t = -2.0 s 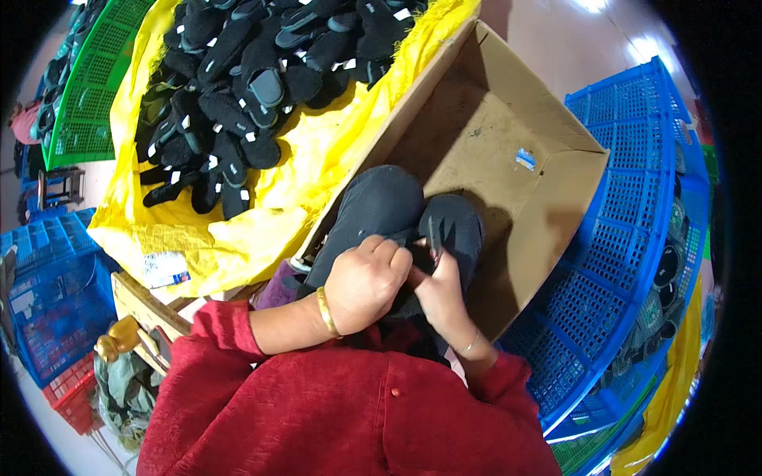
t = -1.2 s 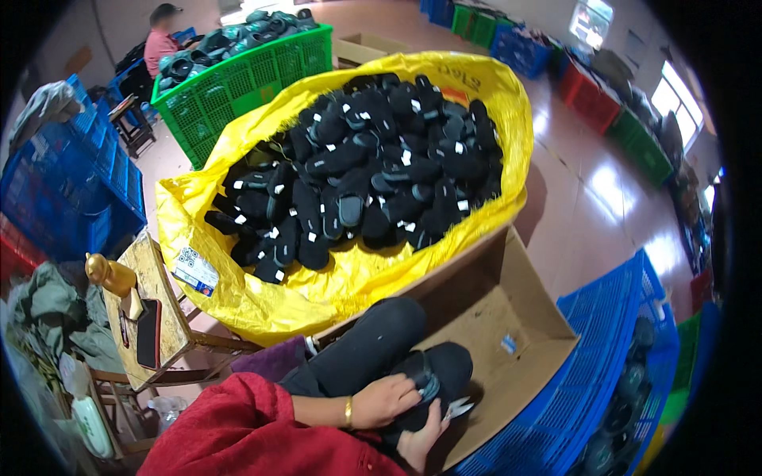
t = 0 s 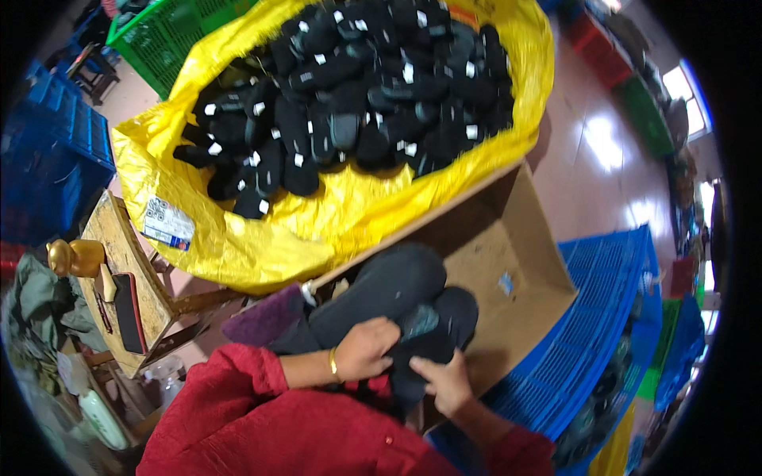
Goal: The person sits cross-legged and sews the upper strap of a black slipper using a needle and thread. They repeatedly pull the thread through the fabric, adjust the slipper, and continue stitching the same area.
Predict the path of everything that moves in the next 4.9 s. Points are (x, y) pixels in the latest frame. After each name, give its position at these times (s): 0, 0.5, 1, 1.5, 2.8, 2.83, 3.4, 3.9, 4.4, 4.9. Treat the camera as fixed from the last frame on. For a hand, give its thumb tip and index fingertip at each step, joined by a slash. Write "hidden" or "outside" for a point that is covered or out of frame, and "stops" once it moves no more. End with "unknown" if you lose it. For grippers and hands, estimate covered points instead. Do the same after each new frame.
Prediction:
green plaid slipper with black fleece lining: (417, 345) (398, 328) (403, 341) (399, 324) (401, 371) (400, 371) (409, 365) (415, 357) (422, 348) (420, 345)
red-handled thread snips: hidden hidden (423, 371) (418, 326) (418, 361) (417, 361) (426, 354) (437, 342) (457, 341) (453, 331)
left hand: (387, 360)/(389, 345) (379, 384)/(387, 376) (375, 355)/(382, 332) (385, 347)/(380, 337) (365, 372)/(398, 350) (366, 371)/(398, 350) (378, 361)/(409, 343) (394, 351)/(418, 334) (409, 340)/(431, 314) (406, 333)/(425, 315)
right hand: (412, 361)/(419, 350) (384, 341)/(390, 326) (393, 371)/(409, 362) (385, 336)/(394, 318) (387, 395)/(425, 354) (388, 393)/(425, 353) (402, 385)/(435, 349) (415, 366)/(444, 340) (428, 361)/(456, 325) (426, 352)/(456, 326)

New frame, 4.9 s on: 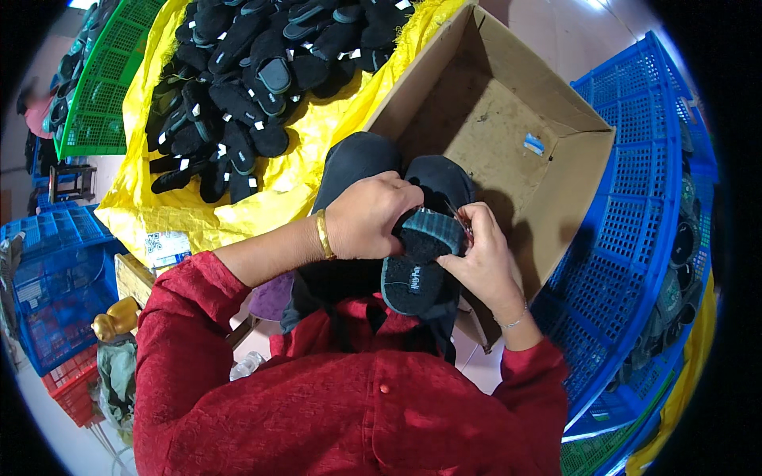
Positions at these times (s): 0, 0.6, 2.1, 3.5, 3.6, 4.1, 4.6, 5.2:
green plaid slipper with black fleece lining: (423, 252) (432, 242) (434, 259) (442, 241) (444, 241) (419, 255) (418, 245) (415, 247)
red-handled thread snips: (461, 221) (476, 222) (508, 232) (516, 230) (517, 230) (491, 230) (491, 222) (481, 217)
left hand: (398, 244)/(410, 214) (409, 220)/(423, 189) (401, 234)/(397, 227) (436, 267)/(457, 259) (439, 266)/(462, 258) (443, 280)/(478, 264) (444, 269)/(470, 245) (423, 283)/(462, 266)
right hand: (439, 257)/(461, 214) (452, 234)/(475, 210) (485, 234)/(480, 244) (511, 240)/(487, 235) (510, 240)/(486, 235) (494, 240)/(469, 237) (486, 230)/(465, 231) (492, 224)/(458, 229)

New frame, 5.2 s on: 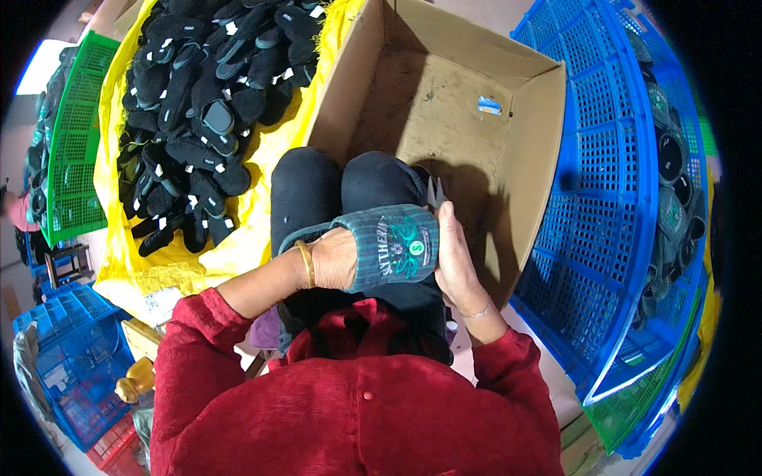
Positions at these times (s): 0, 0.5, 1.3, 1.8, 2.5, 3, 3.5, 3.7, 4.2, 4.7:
green plaid slipper with black fleece lining: (375, 246) (367, 254) (379, 253) (371, 250) (680, 225) hidden hidden hidden hidden hidden
green plaid slipper with black fleece lining: (207, 194) (207, 194) (207, 194) (207, 194) (207, 194) (214, 200) (236, 160) (236, 171) (339, 300) (388, 320)
red-handled thread snips: (436, 196) (433, 192) (464, 217) (473, 216) hidden hidden (494, 177) (456, 152) (447, 270) (445, 297)
left hand: (392, 279)/(427, 251) (324, 289)/(341, 288) (292, 267)/(288, 231) (312, 253)/(306, 216) (256, 205)/(262, 200) (229, 212)/(222, 225) (254, 186)/(258, 178) (253, 232)/(240, 195) (326, 336)/(317, 302) (405, 312)/(409, 293)
right hand: (447, 201)/(417, 215) (425, 199)/(411, 220) (451, 228)/(438, 230) (467, 220)/(447, 221) (681, 259)/(675, 244) (488, 202)/(503, 179) (478, 175)/(468, 188) (448, 152)/(425, 169) (415, 298)/(415, 264) (417, 317)/(419, 289)

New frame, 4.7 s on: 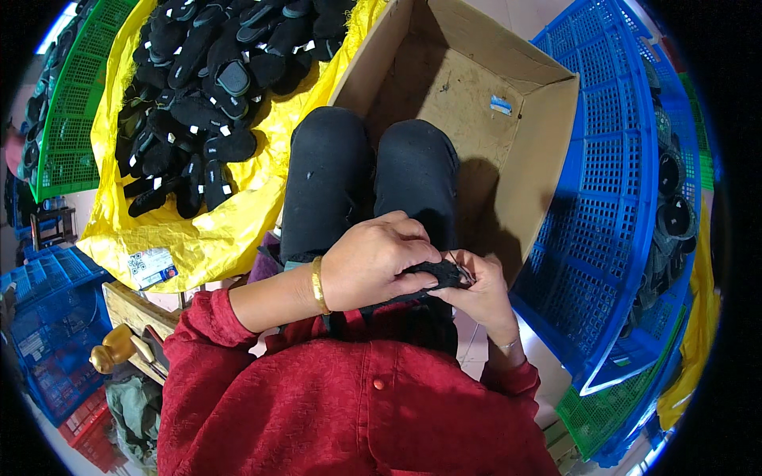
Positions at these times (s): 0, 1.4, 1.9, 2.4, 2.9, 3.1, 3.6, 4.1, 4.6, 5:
green plaid slipper with black fleece lining: (417, 282) (410, 265) (392, 281) (389, 270) (389, 270) (376, 268) (392, 250) (415, 227) (393, 219) (438, 204)
red-handled thread snips: (461, 273) hidden (444, 255) (501, 238) (527, 293) (540, 328) (487, 218) (508, 224) (466, 224) (529, 161)
left hand: (427, 281)/(432, 261) (440, 231)/(432, 226) (422, 219)/(415, 228) (394, 181)/(401, 145) (326, 216)/(335, 213) (331, 282)/(326, 281) (379, 291)/(362, 270) (368, 229)/(369, 236) (347, 230)/(362, 230) (393, 231)/(370, 231)
right hand: (430, 291)/(435, 262) (477, 236)/(468, 232) (440, 265)/(459, 258) (510, 228)/(487, 245) outside (511, 356)/(490, 374) (466, 222)/(457, 228) (458, 230)/(488, 189) (435, 214)/(434, 214) (507, 183)/(509, 165)

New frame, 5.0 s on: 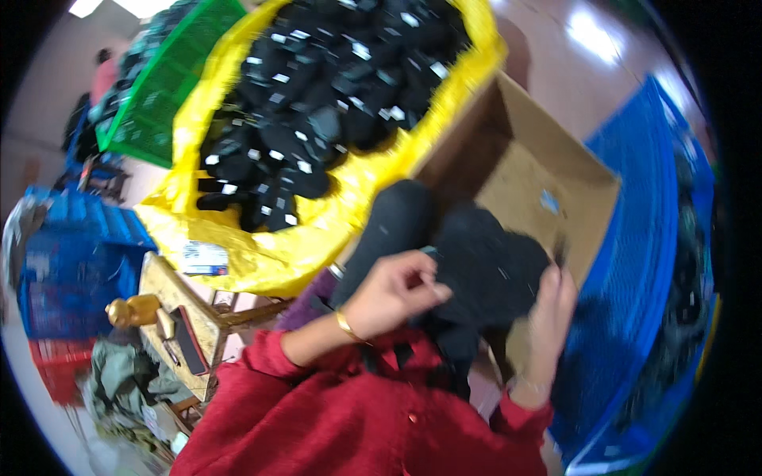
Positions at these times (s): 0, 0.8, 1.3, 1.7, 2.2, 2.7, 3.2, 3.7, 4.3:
green plaid slipper with black fleece lining: (482, 277) (471, 274) (461, 280) (453, 280) (431, 260) (431, 263) (427, 266) (432, 274) (428, 278)
red-handled thread snips: (560, 255) (516, 281) (486, 297) (477, 304) (459, 242) (472, 243) (467, 249) (456, 254) (459, 257)
left hand: (444, 290)/(427, 286) (468, 263)/(460, 260) (464, 264)/(451, 258) (461, 271)/(456, 259) (419, 266)/(423, 249) (403, 304)/(423, 260) (401, 298)/(411, 281) (401, 306)/(402, 279) (399, 301)/(392, 289)
right hand: (539, 270)/(543, 256) (477, 293)/(507, 277) (454, 301)/(483, 283) (449, 304)/(472, 286) (428, 263)/(435, 249) (437, 258)/(445, 248) (433, 266)/(438, 255) (437, 305)/(434, 274) (424, 301)/(430, 271)

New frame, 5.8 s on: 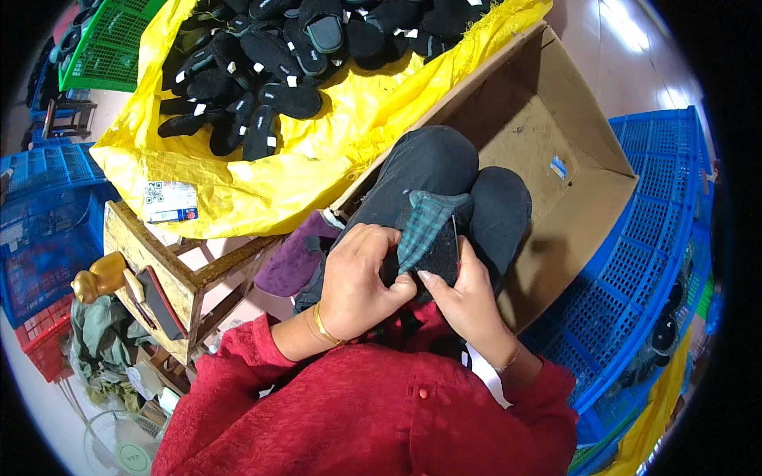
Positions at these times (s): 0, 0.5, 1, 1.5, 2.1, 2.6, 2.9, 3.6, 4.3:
green plaid slipper with black fleece lining: (431, 238) (417, 222) (418, 245) (415, 225) (439, 302) (443, 296) (446, 295) (443, 288) (467, 262)
red-handled thread snips: (456, 242) (438, 206) (457, 260) (447, 225) (471, 276) (473, 274) (472, 264) (475, 282) (505, 254)
left hand: (400, 272)/(395, 242) (404, 264)/(394, 241) (396, 297)/(380, 272) (410, 278)/(391, 257) (394, 310)/(438, 273) (403, 309)/(439, 262) (412, 300)/(440, 271) (407, 283)/(441, 264) (446, 250)/(475, 226)
right hand: (420, 273)/(436, 250) (400, 241)/(406, 209) (429, 281)/(439, 270) (417, 246)/(415, 237) (438, 323)/(467, 258) (437, 317)/(470, 261) (443, 306)/(473, 264) (446, 287)/(473, 265) (479, 244)/(501, 246)

